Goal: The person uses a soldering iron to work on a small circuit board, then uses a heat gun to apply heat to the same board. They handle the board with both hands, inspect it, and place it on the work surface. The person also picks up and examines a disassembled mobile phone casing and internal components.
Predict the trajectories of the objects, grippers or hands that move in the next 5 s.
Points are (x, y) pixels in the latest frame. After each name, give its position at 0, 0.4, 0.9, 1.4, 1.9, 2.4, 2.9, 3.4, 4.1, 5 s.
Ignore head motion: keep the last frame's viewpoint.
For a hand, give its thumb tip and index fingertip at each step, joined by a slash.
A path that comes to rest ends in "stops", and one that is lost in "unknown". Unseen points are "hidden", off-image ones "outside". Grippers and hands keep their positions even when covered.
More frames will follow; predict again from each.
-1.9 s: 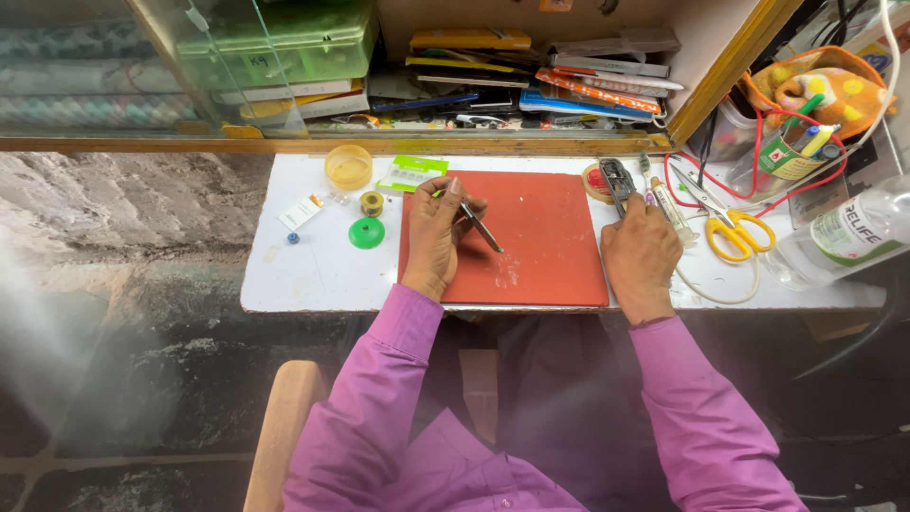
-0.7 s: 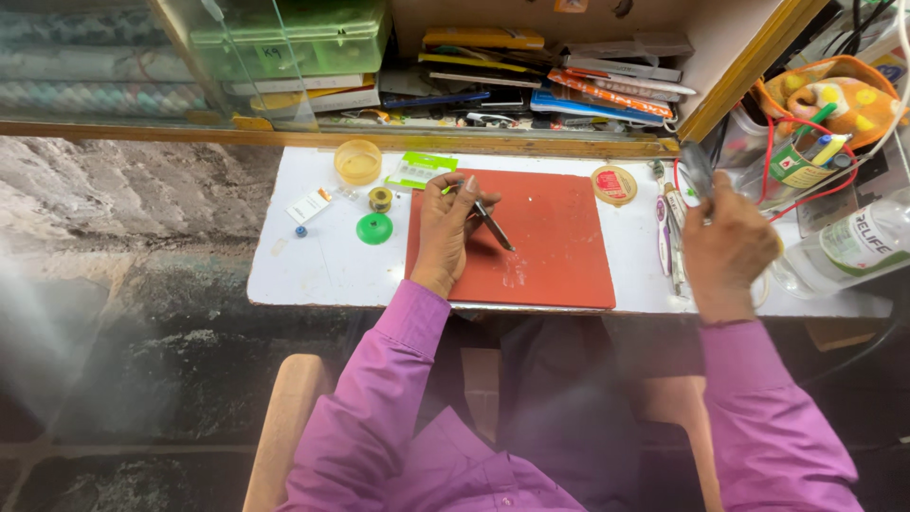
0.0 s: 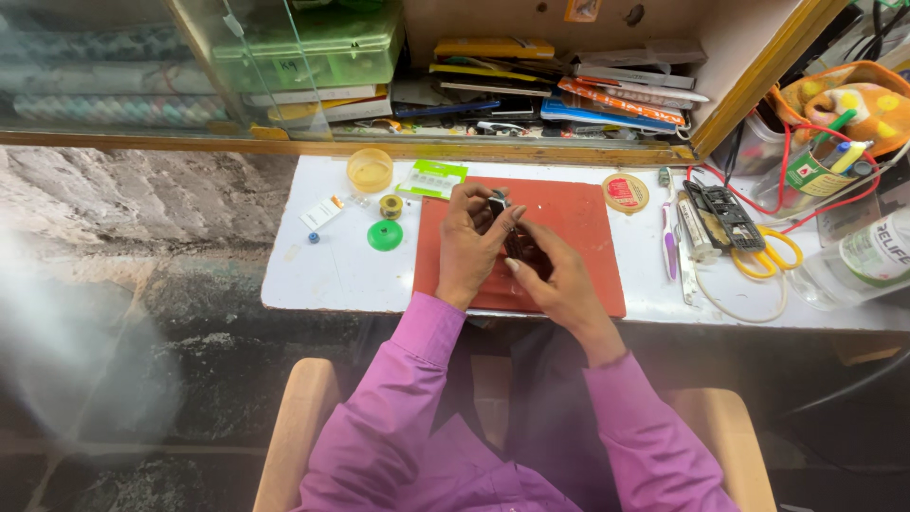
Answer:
small blue circuit board: (512, 232) (512, 212) (514, 210) (522, 212) (524, 212) (523, 212) (517, 217) (514, 216) (518, 218) (526, 204)
left hand: (516, 208)/(491, 196) (502, 207)/(497, 190) (490, 200)/(497, 189) (493, 200)/(496, 193) (495, 202)/(496, 196) (494, 202)/(493, 196) (506, 207)/(504, 189) (512, 210)/(511, 191) (512, 213)/(512, 194) (494, 199)/(496, 190)
right hand: (515, 266)/(516, 229) (515, 239)/(518, 211) (510, 232)/(532, 196) (524, 222)/(528, 188) (526, 222)/(529, 188) (527, 223)/(529, 189) (531, 213)/(531, 197) (526, 206)/(528, 195) (534, 199)/(531, 192) (543, 214)/(546, 195)

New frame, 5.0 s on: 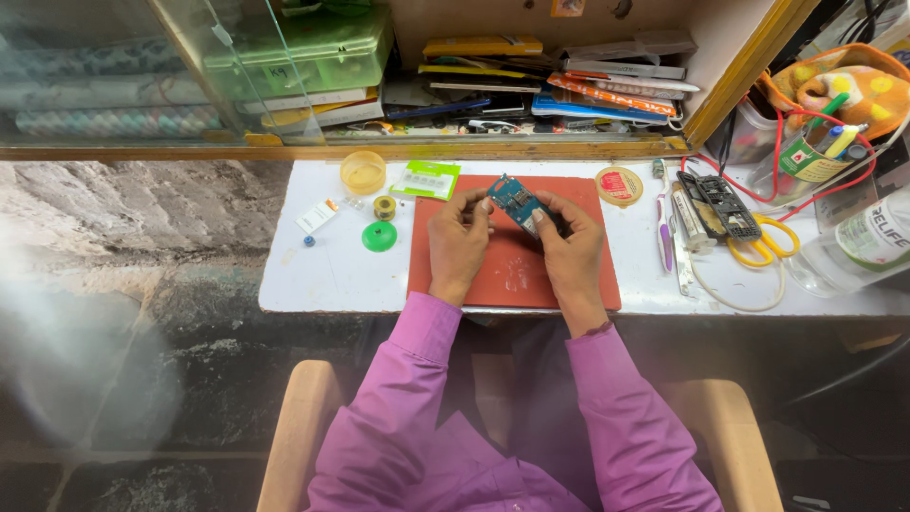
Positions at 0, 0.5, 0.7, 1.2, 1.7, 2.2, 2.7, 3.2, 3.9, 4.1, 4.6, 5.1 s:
left hand: (487, 201)/(489, 192) (488, 200)/(487, 196) (487, 201)/(487, 193) (489, 203)/(490, 195) (488, 201)/(482, 197) (488, 202)/(488, 187) (491, 203)/(494, 199) (492, 202)/(498, 201) (491, 205)/(498, 197) (491, 204)/(497, 197) (490, 204)/(491, 197) (481, 197)/(491, 171)
right hand: (536, 214)/(539, 195) (535, 213)/(536, 191) (534, 213)/(535, 192) (534, 213)/(533, 191) (535, 213)/(537, 194) (540, 211)/(542, 192) (540, 210)/(540, 191) (539, 209)/(538, 192) (537, 210)/(537, 194) (537, 211)/(537, 192) (537, 211)/(539, 194) (509, 230)/(510, 219)

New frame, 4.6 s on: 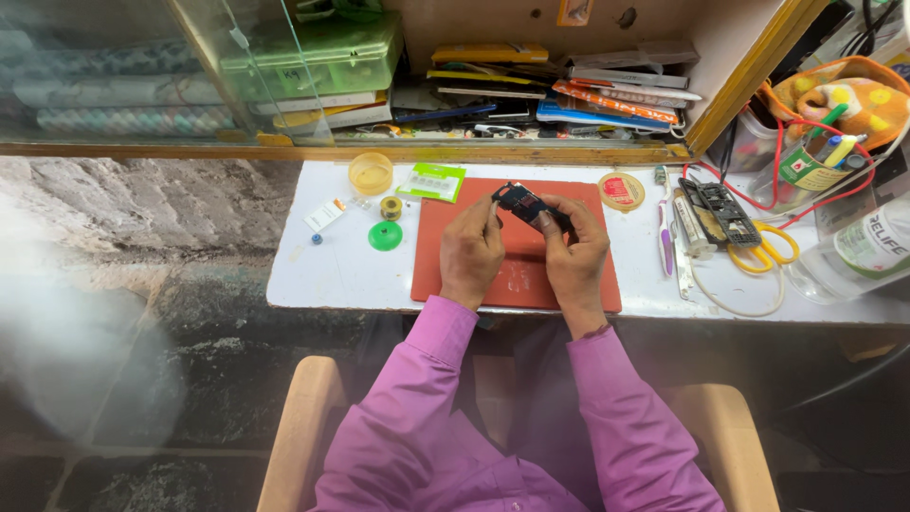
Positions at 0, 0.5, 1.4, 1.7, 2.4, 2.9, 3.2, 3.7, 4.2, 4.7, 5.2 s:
small blue circuit board: (526, 206) (506, 210) (519, 213) (520, 213) (524, 218) (515, 208) (532, 220) (538, 227) (515, 211) (508, 205) (507, 208)
left hand: (495, 206)/(496, 200) (486, 199)/(496, 175) (520, 229)/(516, 177) (524, 229)/(518, 183) (525, 238)/(522, 190) (519, 228)/(516, 178) (526, 240)/(539, 190) (525, 247)/(546, 201) (495, 212)/(495, 179) (483, 207)/(480, 178) (486, 208)/(479, 175)
right hand: (540, 215)/(543, 197) (513, 232)/(514, 221) (526, 221)/(528, 216) (529, 221)/(527, 208) (543, 221)/(533, 213) (529, 227)/(531, 193) (538, 223)/(540, 197) (551, 221)/(546, 205) (546, 220)/(552, 198) (544, 223)/(543, 204) (515, 231)/(517, 205)

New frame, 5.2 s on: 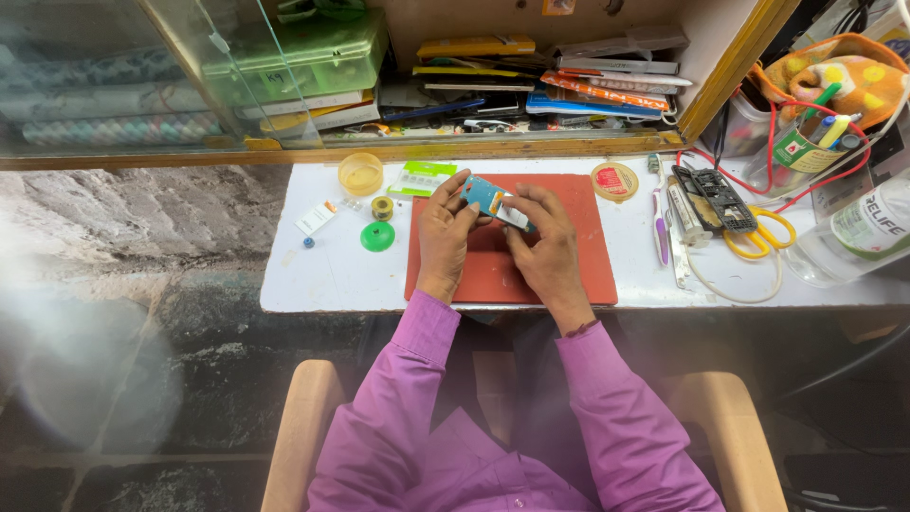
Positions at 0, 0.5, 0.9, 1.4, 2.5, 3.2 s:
small blue circuit board: (496, 203) (498, 203) (499, 207) (507, 206) (515, 228) (513, 236)
left hand: (476, 204)/(467, 171) (481, 201)/(473, 174) (489, 205)/(481, 177) (494, 208)/(484, 172) (505, 220)/(508, 211) (504, 234)/(507, 220)
right hand: (505, 226)/(506, 200) (507, 227)/(509, 201) (520, 215)/(512, 196) (529, 212)/(517, 198) (574, 199)/(574, 192) (676, 229)/(698, 221)

